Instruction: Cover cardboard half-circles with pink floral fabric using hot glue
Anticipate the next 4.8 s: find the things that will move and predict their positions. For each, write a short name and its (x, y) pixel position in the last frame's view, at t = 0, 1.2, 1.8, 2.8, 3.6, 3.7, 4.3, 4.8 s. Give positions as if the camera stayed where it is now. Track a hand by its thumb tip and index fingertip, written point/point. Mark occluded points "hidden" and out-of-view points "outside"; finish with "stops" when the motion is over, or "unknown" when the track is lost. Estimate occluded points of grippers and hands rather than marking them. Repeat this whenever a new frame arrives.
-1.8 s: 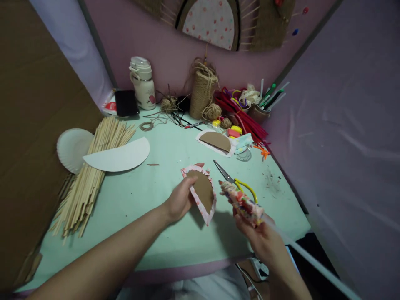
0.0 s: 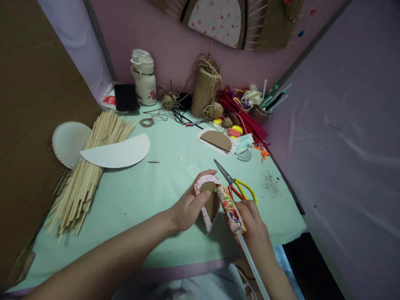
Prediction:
small cardboard half-circle with pink floral trim: (209, 201) (209, 200) (206, 192) (214, 201) (212, 202) (212, 202) (210, 204) (205, 197)
colorful patterned hot glue gun: (230, 210) (231, 210) hidden (284, 203) stops
left hand: (209, 190)/(215, 173) (208, 187)/(214, 172) (197, 168)/(206, 164) (211, 180)/(213, 179) (213, 182)/(213, 181) (213, 182)/(213, 181) (214, 182)/(213, 183) (207, 176)/(207, 176)

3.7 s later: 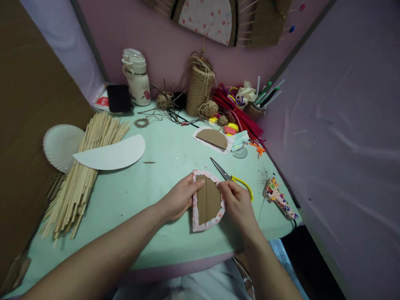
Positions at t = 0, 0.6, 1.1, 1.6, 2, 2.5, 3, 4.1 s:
small cardboard half-circle with pink floral trim: (208, 200) (206, 202) (201, 195) (195, 197) (197, 193) (199, 194) (197, 172) (196, 155)
left hand: (208, 180)/(209, 179) (210, 180)/(209, 181) (203, 174)/(202, 174) (197, 172)/(193, 174) (199, 173)/(193, 177) (201, 176)/(195, 179) (190, 158)/(187, 164) (181, 155)/(183, 159)
right hand: (220, 181)/(221, 196) (219, 180)/(219, 194) (215, 180)/(213, 191) (201, 182)/(205, 189) (200, 175)/(205, 183) (199, 174)/(204, 181) (211, 165)/(210, 173) (219, 160)/(216, 169)

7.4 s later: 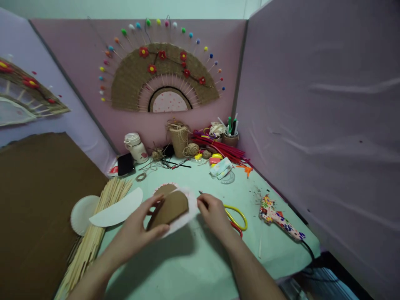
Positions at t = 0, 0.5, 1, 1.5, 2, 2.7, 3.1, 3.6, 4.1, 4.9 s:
large cardboard half-circle with fabric backing: (172, 211) (185, 233) (181, 231) stops
clear plastic protractor: (227, 178) (229, 180) (205, 204) (171, 238) (176, 237) (176, 238) (177, 236) (185, 232) (184, 234) (182, 234)
left hand: (166, 224)/(165, 195) (179, 242)/(180, 214) (174, 258)/(178, 214) (156, 257)/(166, 227) (167, 252)/(173, 227) (163, 236)/(173, 232) (169, 239)/(174, 233) (173, 243)/(178, 243) (193, 270)/(188, 241) (193, 273)/(188, 240)
right hand: (197, 200)/(195, 206) (227, 170)/(232, 168) (239, 164)/(243, 163) (172, 234)/(169, 229) (184, 245)/(176, 227) (186, 241)/(177, 225) (186, 240)/(178, 222) (201, 254)/(210, 266) outside (187, 275)/(186, 237)

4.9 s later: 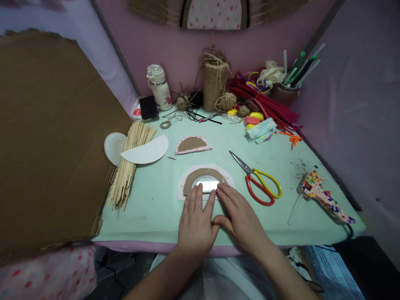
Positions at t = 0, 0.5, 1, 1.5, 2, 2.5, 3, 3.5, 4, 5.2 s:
large cardboard half-circle with fabric backing: (205, 181) (205, 181) (205, 181) (205, 181) (205, 181) (204, 180) (204, 178) (196, 167) (197, 183) (206, 195)
red and yellow scissors: (252, 174) (252, 174) (252, 174) (252, 174) (251, 172) (253, 177) (266, 189) (261, 186) (252, 190) (258, 205)
clear plastic protractor: (207, 184) (207, 184) (206, 183) (189, 169) (178, 169) hidden hidden hidden hidden (173, 170)
left hand: (215, 215)/(214, 190) (218, 213)/(213, 191) (204, 190)/(203, 175) (194, 176)/(184, 162) (194, 178)/(186, 165) (203, 179)/(199, 165) (205, 180)/(201, 165) (193, 171)/(197, 156) (190, 186)/(200, 171) (197, 198)/(209, 184)
right hand: (212, 217)/(214, 188) (234, 200)/(229, 189) (241, 196)/(237, 193) (242, 198)/(238, 194) (261, 185)/(263, 180) (257, 185)/(263, 188) (251, 201)/(263, 193) (246, 196)/(259, 189) (242, 205)/(255, 192) (251, 217)/(275, 217)

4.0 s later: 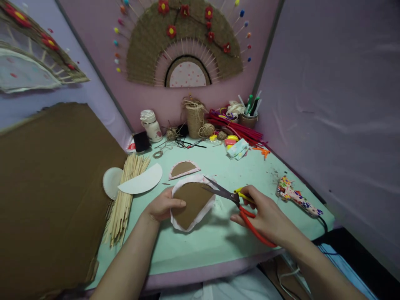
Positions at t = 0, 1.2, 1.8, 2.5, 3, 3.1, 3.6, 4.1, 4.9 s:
large cardboard half-circle with fabric backing: (192, 203) (201, 212) (204, 215) (205, 222) (205, 225) (206, 226) (208, 233) (210, 232) (218, 192)
red and yellow scissors: (237, 200) (243, 212) (248, 216) (240, 188) (247, 183) (244, 186) (236, 198) (336, 255) (255, 191)
left hand: (185, 205)/(192, 191) (192, 214)/(201, 200) (195, 217)/(205, 205) (198, 219)/(208, 204) (199, 222)/(210, 205) (199, 223)/(211, 206) (200, 230)/(215, 209) (202, 233)/(216, 209) (195, 194)/(201, 182)
right hand: (231, 214)/(239, 201) (239, 223)/(257, 219) (244, 227)/(263, 224) (229, 202)/(240, 193) (235, 194)/(247, 189) (234, 200)/(245, 192) (233, 210)/(239, 204) (321, 269)/(333, 258) (240, 192)/(255, 192)

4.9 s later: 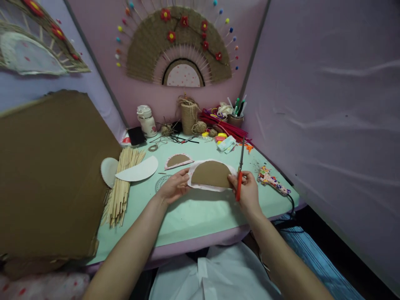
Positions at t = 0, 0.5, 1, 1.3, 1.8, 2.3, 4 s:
large cardboard half-circle with fabric backing: (211, 175) (193, 171) (194, 184) (200, 190) (199, 192) (200, 196) (195, 186)
red and yellow scissors: (240, 172) (221, 179) (224, 185) (226, 187) (225, 191) (226, 194) (329, 195)
left hand: (191, 176)/(195, 168) (189, 171)/(191, 164) (190, 175)/(193, 169) (196, 183)/(200, 176) (197, 186)/(200, 178) (199, 187)/(202, 181) (192, 174)/(195, 172)
right hand: (229, 173)/(240, 175) (208, 180)/(215, 183) (217, 196)/(225, 187) (225, 199)/(228, 186) (226, 203)/(229, 192) (227, 203)/(232, 199) (297, 200)/(312, 197)

